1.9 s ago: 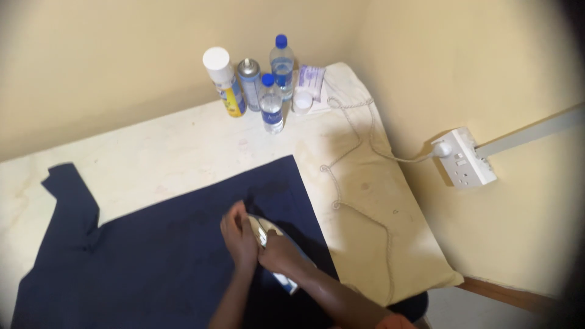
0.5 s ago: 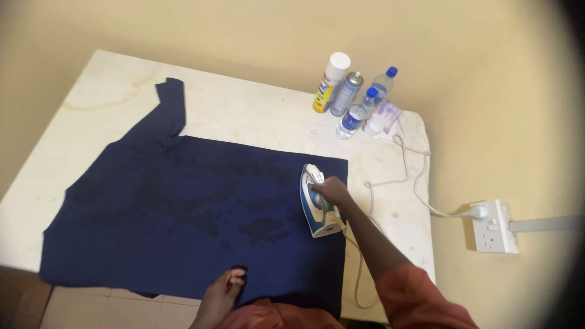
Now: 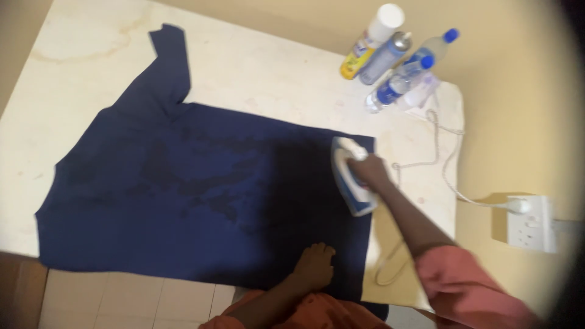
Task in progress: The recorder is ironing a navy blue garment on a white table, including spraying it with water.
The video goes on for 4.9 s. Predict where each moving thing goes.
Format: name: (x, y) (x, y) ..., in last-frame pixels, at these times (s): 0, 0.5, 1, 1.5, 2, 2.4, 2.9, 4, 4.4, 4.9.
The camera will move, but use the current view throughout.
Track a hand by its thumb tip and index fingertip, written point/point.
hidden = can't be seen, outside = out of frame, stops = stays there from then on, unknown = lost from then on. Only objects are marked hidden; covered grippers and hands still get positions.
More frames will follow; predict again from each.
blue and white steam iron: (353, 176) (324, 219) (328, 197) (304, 220) (295, 223) (321, 183) (351, 160) (261, 194) (284, 149) (187, 199)
left hand: (331, 269)/(333, 254) (357, 273)/(346, 245) (362, 274)/(345, 246) (270, 258)/(245, 249) (263, 247)/(233, 241) (266, 247)/(233, 244) (269, 249)/(235, 247) (219, 246)/(193, 227) (222, 244)/(194, 225) (157, 216)/(134, 190)
right hand: (347, 159)/(363, 168) (312, 225)/(322, 214) (314, 196)/(326, 188) (290, 220)/(304, 219) (280, 219)/(296, 207) (303, 177)/(321, 171) (335, 148)/(352, 143) (243, 184)/(266, 184) (266, 137)/(291, 138) (166, 193)/(192, 188)

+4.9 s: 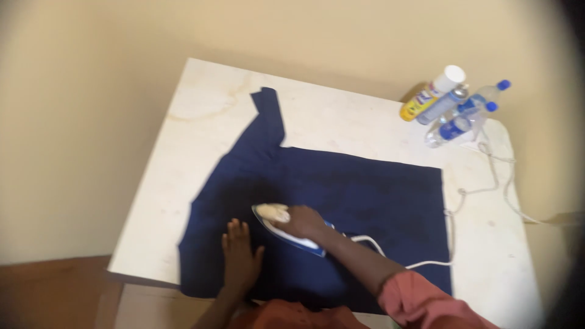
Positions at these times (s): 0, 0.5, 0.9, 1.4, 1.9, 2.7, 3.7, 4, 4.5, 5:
blue and white steam iron: (289, 228) (303, 195) (317, 185) (226, 250) (216, 228) (237, 194) (240, 188) (269, 203) (254, 196) (245, 210)
left hand: (260, 244)/(241, 222) (254, 251)/(238, 222) (242, 246)/(232, 220) (199, 243)/(191, 214) (198, 261)/(204, 213) (192, 263)/(199, 208) (229, 199)/(211, 180) (229, 201)/(210, 181) (217, 180)/(228, 151) (204, 207)/(233, 163)
right hand: (274, 223)/(288, 218) (289, 188)/(313, 191) (303, 180)/(326, 189) (215, 239)/(235, 244) (208, 209)/(225, 225) (223, 186)/(247, 189) (226, 182)/(245, 180) (256, 195)/(275, 195) (239, 188)/(258, 196) (232, 213)/(251, 204)

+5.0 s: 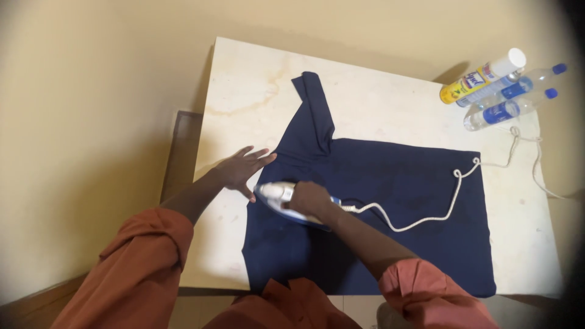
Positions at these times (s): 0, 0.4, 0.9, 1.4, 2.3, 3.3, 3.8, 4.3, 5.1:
blue and white steam iron: (294, 204) (309, 190) (332, 184) (343, 178) (341, 172) (298, 249) (284, 263) (299, 263) (316, 213)
left hand: (250, 204)/(274, 155) (271, 186)/(277, 152) (287, 180)/(279, 153) (287, 182)/(279, 155) (280, 180)/(274, 155) (255, 245)/(264, 197) (255, 244)/(263, 193) (253, 244)/(260, 191) (284, 217)/(274, 194)
right hand: (283, 209)/(297, 196) (297, 183)/(312, 186) (323, 180)/(336, 179) (333, 171)/(346, 172) (341, 172)/(336, 166) (293, 230)/(308, 243) (271, 258)/(288, 257) (289, 255)/(304, 258) (299, 212)/(314, 210)

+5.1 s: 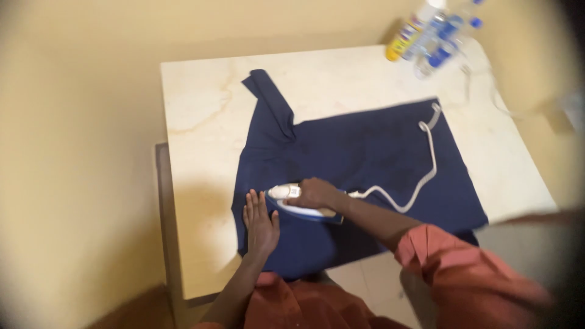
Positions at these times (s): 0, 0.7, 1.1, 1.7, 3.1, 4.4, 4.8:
blue and white steam iron: (303, 202) (325, 194) (367, 165) (325, 171) (464, 151) (298, 171) (334, 134)
left hand: (275, 213)/(259, 195) (282, 204)/(256, 192) (278, 204)/(251, 193) (275, 189)/(247, 184) (486, 174)/(474, 157) (257, 184)/(229, 179) (255, 184)/(226, 180)
right hand: (285, 205)/(301, 200) (310, 197)/(323, 184) (349, 164)/(370, 164) (307, 167)/(320, 161) (464, 125)/(465, 151) (279, 173)/(292, 162) (314, 134)/(335, 134)

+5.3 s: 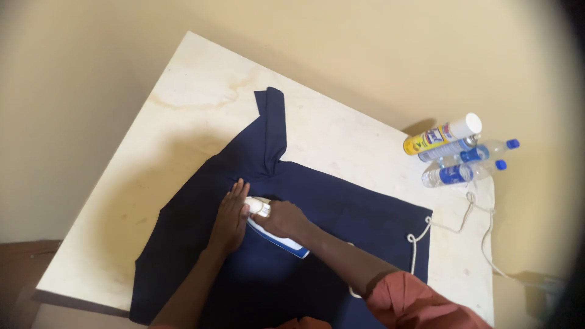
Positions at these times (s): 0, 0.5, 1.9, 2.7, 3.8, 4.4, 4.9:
blue and white steam iron: (275, 226) (321, 203) (376, 216) (353, 237) (382, 233) (423, 236) (384, 230)
left hand: (245, 204)/(242, 184) (268, 217)/(259, 189) (297, 248)/(272, 229) (239, 185)/(220, 162) (358, 226)/(355, 192) (367, 219)/(360, 186) (367, 205)/(359, 188)
right hand: (252, 215)/(268, 212) (306, 186)/(324, 194) (363, 197)/(380, 213) (340, 227)/(349, 224) (367, 221)/(377, 220) (413, 224)/(422, 226) (371, 217)/(373, 215)

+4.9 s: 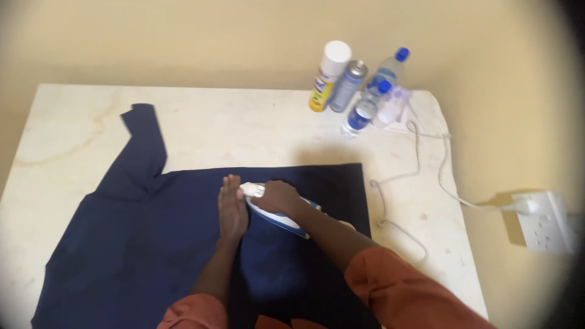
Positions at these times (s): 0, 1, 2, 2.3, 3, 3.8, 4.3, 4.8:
blue and white steam iron: (277, 208) (393, 202) (331, 225) (330, 208) (339, 192) (342, 244) (335, 232) (341, 233)
left hand: (240, 191)/(236, 177) (256, 196)/(237, 178) (330, 287)/(294, 282) (333, 287)/(296, 282) (349, 274)/(309, 273) (351, 271)/(310, 272) (349, 274)/(308, 275) (348, 275)/(306, 273)
right hand: (251, 201)/(266, 197) (360, 194)/(373, 190) (313, 221)/(325, 206) (310, 205)/(319, 193) (320, 194)/(328, 180) (327, 255)/(328, 234) (313, 236)/(331, 219) (324, 240)/(332, 220)

